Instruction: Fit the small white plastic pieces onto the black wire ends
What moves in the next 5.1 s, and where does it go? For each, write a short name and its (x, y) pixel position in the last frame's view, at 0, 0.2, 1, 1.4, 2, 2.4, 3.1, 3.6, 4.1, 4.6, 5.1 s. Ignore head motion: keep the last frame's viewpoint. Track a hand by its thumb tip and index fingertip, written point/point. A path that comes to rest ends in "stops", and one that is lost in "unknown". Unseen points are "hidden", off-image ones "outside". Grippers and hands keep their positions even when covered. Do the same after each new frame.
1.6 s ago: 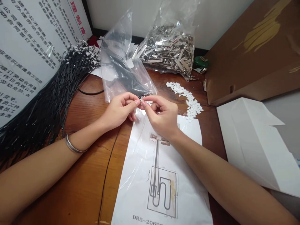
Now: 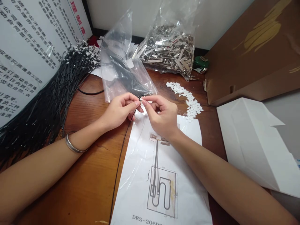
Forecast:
left hand: (143, 103)/(138, 106) (144, 103)/(138, 106) (141, 100)/(138, 105) (141, 102)/(138, 106) (139, 102)/(137, 107) (141, 102)/(138, 107) (145, 102)/(139, 107) (146, 104)/(141, 107) (141, 107)/(143, 110) stops

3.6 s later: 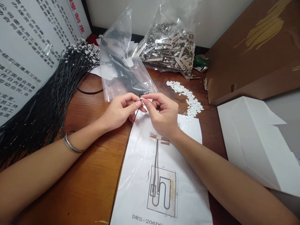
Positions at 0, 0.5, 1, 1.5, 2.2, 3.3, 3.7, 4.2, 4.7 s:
left hand: (146, 103)/(141, 106) (141, 106)/(143, 109) (139, 106)/(142, 110) (142, 107)/(141, 109) (107, 72)/(109, 70) (146, 101)/(146, 103) (148, 102)/(147, 101) (152, 115)/(157, 118) (152, 120)/(153, 120)
right hand: (143, 100)/(141, 101) (143, 102)/(140, 102) (143, 103)/(139, 104) (145, 102)/(141, 102) (168, 86)/(171, 76) (148, 99)/(148, 101) (146, 101)/(147, 101) (145, 119)/(144, 96) (143, 122)/(142, 99)

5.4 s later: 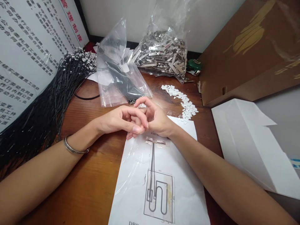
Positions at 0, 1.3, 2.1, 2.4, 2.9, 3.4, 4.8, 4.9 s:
left hand: (145, 133)/(145, 129) (150, 116)/(143, 112) (149, 120)/(143, 117) (148, 122)/(144, 123) (147, 128)/(144, 131) (147, 122)/(138, 129) (128, 110)/(123, 104) (129, 110)/(123, 105)
right hand: (136, 132)/(135, 109) (146, 110)/(146, 112) (146, 115)/(149, 114) (146, 118)/(153, 114) (170, 98)/(171, 93) (170, 93)/(168, 92) (135, 102)/(132, 102) (135, 99)/(132, 101)

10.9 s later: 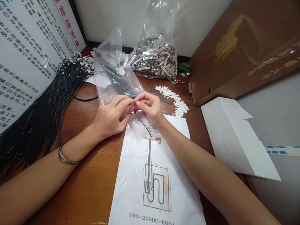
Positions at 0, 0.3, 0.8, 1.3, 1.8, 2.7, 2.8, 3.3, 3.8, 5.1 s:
thin black wire: (134, 112) (133, 112) (139, 115) (114, 86) (98, 95) (98, 90) stops
left hand: (130, 112)/(132, 101) (125, 109)/(128, 103) (133, 114)/(137, 114) (125, 103)/(127, 100) (87, 77)/(88, 79) (98, 79)/(96, 84) (97, 79)/(96, 83) (92, 81)/(92, 82) (91, 80)/(88, 84) (91, 82)/(89, 84)
right hand: (133, 101)/(135, 103) (134, 102)/(136, 104) (133, 99)/(134, 98) (126, 104)/(128, 104) (115, 134)/(117, 134) (121, 119)/(122, 119) (120, 122)/(121, 122) (117, 119)/(119, 119) (121, 124)/(121, 124) (121, 129)/(122, 130)

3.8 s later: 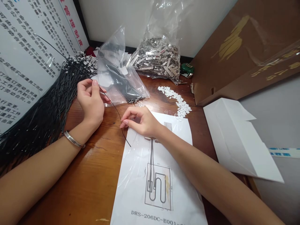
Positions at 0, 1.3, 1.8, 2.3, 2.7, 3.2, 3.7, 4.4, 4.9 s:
thin black wire: (101, 89) (102, 90) (118, 118) (118, 125) (132, 129) (139, 117) (142, 114) (139, 115) (122, 129)
left hand: (95, 79)/(92, 83) (95, 81)/(93, 83) (132, 97)/(126, 98) (137, 105)/(131, 108) (139, 108)/(139, 115) (142, 128)/(145, 126) (139, 128)/(146, 121) (142, 123)/(142, 130) (143, 111)/(141, 114)
right hand: (125, 123)/(124, 123) (124, 128)/(125, 129) (142, 94)/(143, 95) (138, 95)/(136, 94) (147, 88)/(147, 89) (164, 84)/(164, 87) (171, 83)/(170, 86) (165, 82)/(164, 85) (133, 100)/(135, 100)

